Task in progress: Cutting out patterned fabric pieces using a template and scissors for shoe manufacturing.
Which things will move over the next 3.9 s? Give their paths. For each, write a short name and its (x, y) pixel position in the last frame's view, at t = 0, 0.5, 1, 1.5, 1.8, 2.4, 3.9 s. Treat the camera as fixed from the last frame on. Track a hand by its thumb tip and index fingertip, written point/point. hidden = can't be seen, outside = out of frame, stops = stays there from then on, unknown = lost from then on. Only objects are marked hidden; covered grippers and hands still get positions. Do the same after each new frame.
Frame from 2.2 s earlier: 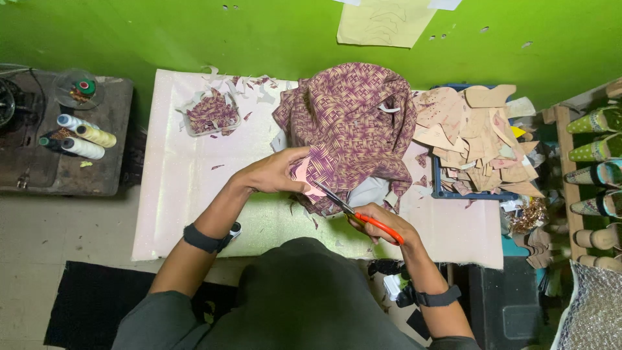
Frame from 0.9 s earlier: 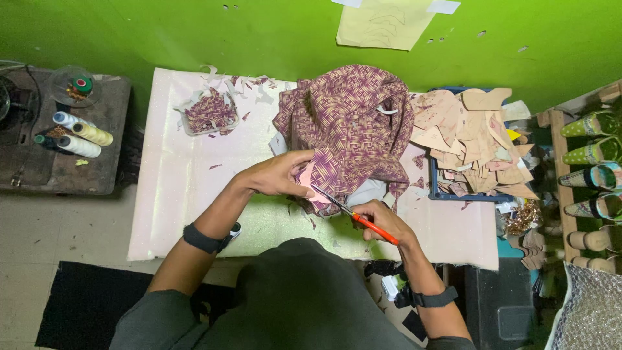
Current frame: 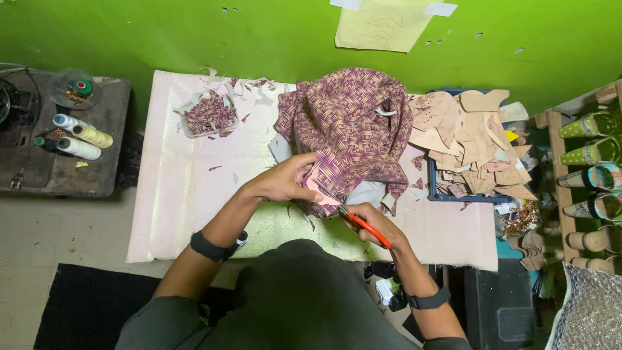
orange and yellow handled scissors: (346, 212) (345, 209) (343, 205) (342, 205) (344, 207) (344, 205) (328, 192)
pink template with fabric piece: (317, 189) (323, 189) (326, 181) (327, 183) (327, 187) (326, 188) (261, 197)
left hand: (320, 202)/(335, 168) (327, 198)/(337, 157) (334, 191)/(334, 150) (334, 194)/(335, 152) (332, 199)/(336, 157) (330, 199)/(335, 162) (270, 203)/(247, 163)
right hand: (365, 240)/(356, 227) (362, 232)/(353, 224) (365, 227)/(344, 228) (362, 228)/(343, 229) (361, 227)/(344, 229) (365, 227)/(342, 229) (300, 211)/(309, 198)

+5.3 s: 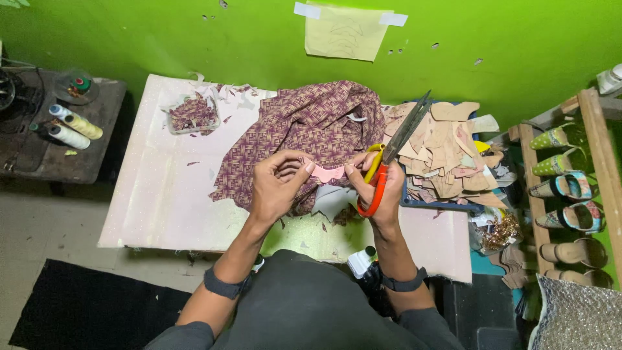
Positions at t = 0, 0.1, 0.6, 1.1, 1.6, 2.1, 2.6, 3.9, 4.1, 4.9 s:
orange and yellow handled scissors: (387, 157) (389, 157) (393, 147) (399, 141) (398, 138) (401, 134) (400, 134) (386, 135) (387, 137) (368, 177)
pink template with fabric piece: (328, 173) (331, 174) (337, 170) (342, 159) (345, 153) (348, 151) (346, 151) (333, 142) (332, 140) (319, 138)
left hand: (312, 166)/(312, 158) (316, 168)/(313, 149) (320, 161)/(317, 152) (329, 156)/(323, 141) (333, 149)/(328, 144) (336, 149)/(329, 143) (330, 142)/(327, 139) (333, 147)/(323, 130) (336, 148)/(326, 134) (323, 150)/(313, 136)
right hand: (349, 169)/(366, 169) (350, 167)/(368, 166) (357, 161)/(374, 157) (362, 152)/(378, 149) (364, 148)/(380, 144) (365, 143)/(382, 141) (365, 143)/(383, 142) (357, 151)/(370, 149) (355, 152)/(369, 150) (367, 187)/(364, 190)

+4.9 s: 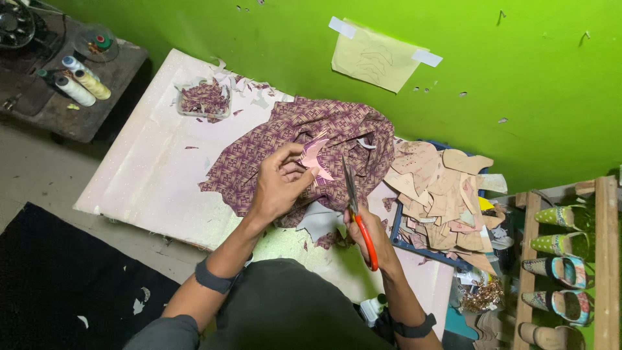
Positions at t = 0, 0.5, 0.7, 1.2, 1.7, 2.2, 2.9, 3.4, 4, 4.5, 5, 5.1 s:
orange and yellow handled scissors: (355, 209) (347, 216) (345, 215) (344, 212) (343, 214) (375, 186) (378, 180) (372, 205) (352, 236) stops
pink template with fabric piece: (314, 158) (321, 166) (323, 169) (323, 169) (324, 168) (325, 192) (324, 206) (310, 200) (295, 196) (301, 206) stops
left hand: (315, 172)/(309, 155) (320, 180)/(315, 157) (323, 182)/(319, 158) (323, 183)/(319, 156) (323, 182)/(319, 154) (323, 205)/(323, 181) (330, 197)/(329, 191) (316, 190)/(318, 185) (307, 194)/(312, 191) (313, 208)/(316, 205) (313, 211)/(318, 208) (311, 206)/(316, 203)
right hand: (351, 220)/(348, 221) (348, 231)/(346, 234) (346, 232)/(345, 233) (346, 233)/(347, 236) (340, 234)/(345, 239) (345, 206)/(352, 202) (341, 190)/(358, 188) (359, 213)/(366, 213) (370, 262)/(359, 250) (367, 266)/(354, 250) stops

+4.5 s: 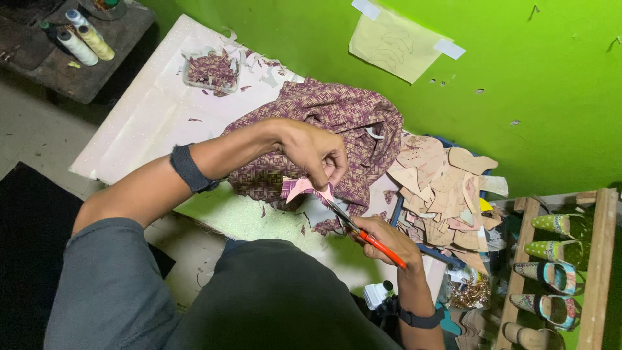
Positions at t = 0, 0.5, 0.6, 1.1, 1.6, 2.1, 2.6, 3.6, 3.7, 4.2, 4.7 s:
pink template with fabric piece: (306, 188) (307, 189) (307, 188) (309, 189) (311, 187) (312, 186) (314, 189) (314, 193) stops
left hand: (318, 190)/(322, 188) (319, 193)/(324, 191) (317, 189)/(322, 187) (318, 190)/(323, 188) (320, 189)/(324, 185) (323, 185)/(328, 182) (325, 187)/(328, 187) (327, 194)/(331, 193) stops
right hand: (370, 253)/(355, 238) (369, 256)/(359, 239) (369, 255)/(360, 238) (367, 252)/(356, 236) (369, 248)/(360, 243) (371, 249)/(363, 248) (369, 253)/(363, 247) (362, 250)/(364, 243) (364, 252)/(363, 244) (363, 249)/(354, 242) (367, 248)/(361, 242)

